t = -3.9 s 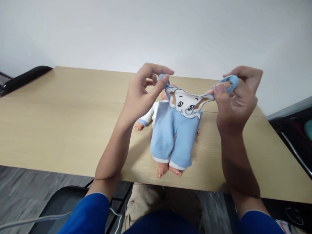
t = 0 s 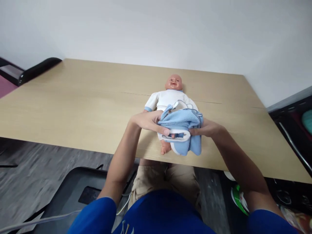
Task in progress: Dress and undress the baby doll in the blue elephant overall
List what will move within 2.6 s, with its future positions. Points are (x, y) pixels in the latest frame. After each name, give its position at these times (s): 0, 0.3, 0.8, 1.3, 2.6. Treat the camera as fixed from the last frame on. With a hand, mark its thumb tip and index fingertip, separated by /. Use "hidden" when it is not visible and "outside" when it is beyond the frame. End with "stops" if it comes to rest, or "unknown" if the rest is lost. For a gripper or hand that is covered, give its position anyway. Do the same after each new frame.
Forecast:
blue elephant overall: (181, 128) (181, 136) (173, 141) (173, 136) (167, 141)
left hand: (174, 139)/(166, 134) (173, 135)/(171, 134) (172, 147)/(169, 139) (167, 133)/(166, 127) (158, 142)/(157, 142)
right hand: (187, 135)/(178, 129) (183, 134)/(176, 129) (174, 144)/(174, 140) (171, 134)/(172, 129) (167, 142)/(169, 136)

